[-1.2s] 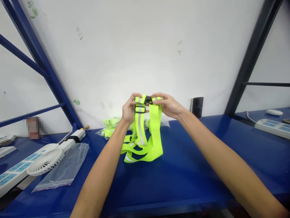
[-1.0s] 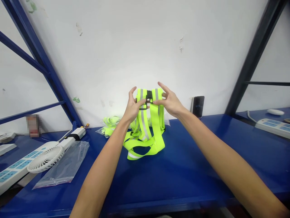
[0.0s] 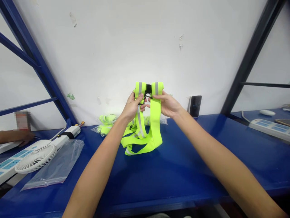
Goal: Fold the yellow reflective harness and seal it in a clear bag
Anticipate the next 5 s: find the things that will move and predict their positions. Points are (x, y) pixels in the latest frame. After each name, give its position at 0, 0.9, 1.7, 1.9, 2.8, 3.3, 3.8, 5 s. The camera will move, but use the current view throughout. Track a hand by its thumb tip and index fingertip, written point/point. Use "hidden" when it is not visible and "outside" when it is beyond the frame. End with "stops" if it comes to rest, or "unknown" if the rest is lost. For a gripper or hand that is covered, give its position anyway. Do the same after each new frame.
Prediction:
yellow reflective harness: (147, 120) (148, 120) (146, 114) (146, 114) (150, 118) (150, 112) (147, 110) (152, 109)
left hand: (145, 93)/(143, 94) (143, 94)/(144, 95) (143, 93)/(140, 92) (145, 95)/(140, 92) (148, 94)/(148, 94) (150, 98)/(146, 90) (146, 96)/(143, 91) (143, 101)/(143, 89)
right hand: (152, 98)/(154, 90) (154, 91)/(154, 93) (149, 95)/(149, 89) (150, 96)/(151, 89) (155, 96)/(155, 93) (156, 96)/(155, 86) (152, 97)/(156, 89) (156, 102)/(152, 91)

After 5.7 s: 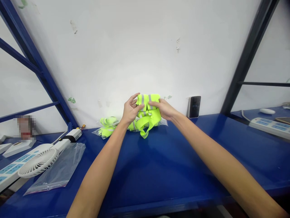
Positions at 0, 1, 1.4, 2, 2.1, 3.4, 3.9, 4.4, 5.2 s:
left hand: (146, 106)/(140, 94) (148, 102)/(146, 98) (153, 120)/(150, 115) (146, 134)/(149, 128) (151, 137)/(150, 125) (145, 127)/(145, 124) (143, 129)/(144, 132) (150, 138)/(149, 134) (143, 130)/(138, 121)
right hand: (147, 103)/(147, 102) (147, 107)/(149, 100) (150, 106)/(154, 100) (151, 102)/(153, 96) (150, 102)/(152, 96) (151, 104)/(155, 98) (148, 106)/(152, 100) (150, 107)/(154, 103) (145, 104)/(148, 98)

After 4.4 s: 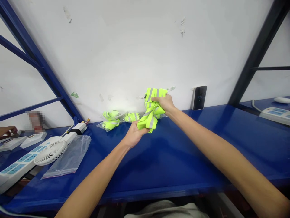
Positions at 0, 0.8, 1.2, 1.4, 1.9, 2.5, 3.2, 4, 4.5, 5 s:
yellow reflective harness: (153, 108) (149, 102) (148, 104) (149, 104) (155, 103) (153, 104) (149, 110) (140, 124) (140, 123) (143, 133)
left hand: (152, 130)/(150, 126) (144, 122)/(140, 114) (144, 125)/(146, 117) (148, 128)/(149, 122) (147, 126)/(146, 118) (141, 120)/(140, 121) (144, 119)/(141, 111) (144, 120)/(148, 121) (147, 129)/(148, 126) (148, 126)/(153, 126)
right hand: (151, 99)/(156, 94) (145, 95)/(149, 89) (145, 94)/(146, 88) (148, 93)/(148, 87) (155, 97)/(153, 88) (154, 98)/(154, 88) (145, 101)/(149, 95) (136, 114)/(138, 106) (137, 112)/(140, 104) (149, 125)/(142, 122)

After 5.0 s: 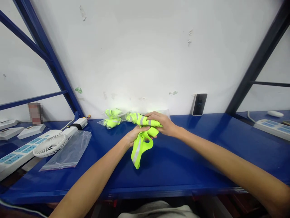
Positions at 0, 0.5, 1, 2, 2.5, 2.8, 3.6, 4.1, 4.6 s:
yellow reflective harness: (145, 133) (149, 133) (149, 129) (155, 127) (156, 131) (155, 137) (154, 130) (153, 131) (156, 132)
left hand: (151, 126)/(155, 127) (150, 131)/(156, 133) (152, 132)/(150, 122) (151, 127)/(139, 120) (154, 130)/(151, 122) (156, 132)/(153, 132) (152, 123)/(146, 122) (148, 121)/(145, 128) (148, 121)/(150, 126)
right hand: (152, 125)/(146, 122) (156, 131)/(152, 117) (153, 133)/(151, 124) (160, 132)/(154, 121) (162, 136)/(155, 127) (161, 139)/(156, 134) (157, 128)/(153, 124) (154, 134)/(152, 127) (153, 135)/(153, 124)

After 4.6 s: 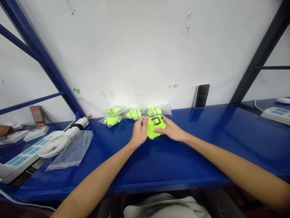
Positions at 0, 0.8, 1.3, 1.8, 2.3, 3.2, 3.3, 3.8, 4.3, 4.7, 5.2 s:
yellow reflective harness: (155, 127) (156, 133) (158, 131) (159, 130) (162, 120) (159, 126) (159, 126) (161, 123) (159, 127) (160, 127) (157, 129)
clear zip bag: (72, 150) (72, 150) (72, 150) (96, 152) (135, 127) (137, 127) (138, 129) (138, 127) (139, 129) (141, 131) (142, 132)
left hand: (147, 117)/(150, 122) (155, 127)/(156, 127) (141, 130)/(142, 123) (100, 157)/(98, 161) (147, 124)/(144, 126) (148, 122)/(147, 125) (150, 124)/(149, 126) (156, 137)/(155, 119) (157, 138)/(152, 117) (160, 139)/(155, 117) (157, 139)/(158, 119)
right hand: (153, 130)/(153, 119) (158, 140)/(151, 127) (159, 136)/(157, 125) (159, 135)/(157, 124) (160, 122)/(164, 113) (157, 128)/(159, 119) (158, 127)/(159, 118) (159, 124)/(162, 116) (159, 126)/(160, 119) (159, 126)/(160, 119) (156, 129)/(158, 121)

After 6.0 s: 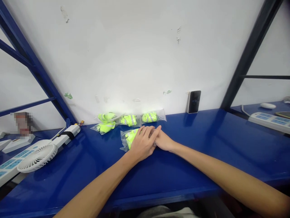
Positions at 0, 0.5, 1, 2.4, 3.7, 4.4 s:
yellow reflective harness: (135, 139) (134, 142) (133, 144) (150, 156) (149, 161) (149, 161)
clear zip bag: (137, 140) (138, 143) (137, 145) (149, 155) (148, 159) (148, 159)
left hand: (154, 143)/(161, 126) (155, 148)/(168, 137) (163, 161)/(173, 143) (147, 130)/(145, 134) (149, 133)/(147, 136) (149, 133)/(148, 136)
right hand: (152, 139)/(144, 137) (151, 143)/(150, 146) (150, 150)/(146, 148) (153, 129)/(153, 129) (151, 135)/(152, 138) (151, 137)/(152, 138)

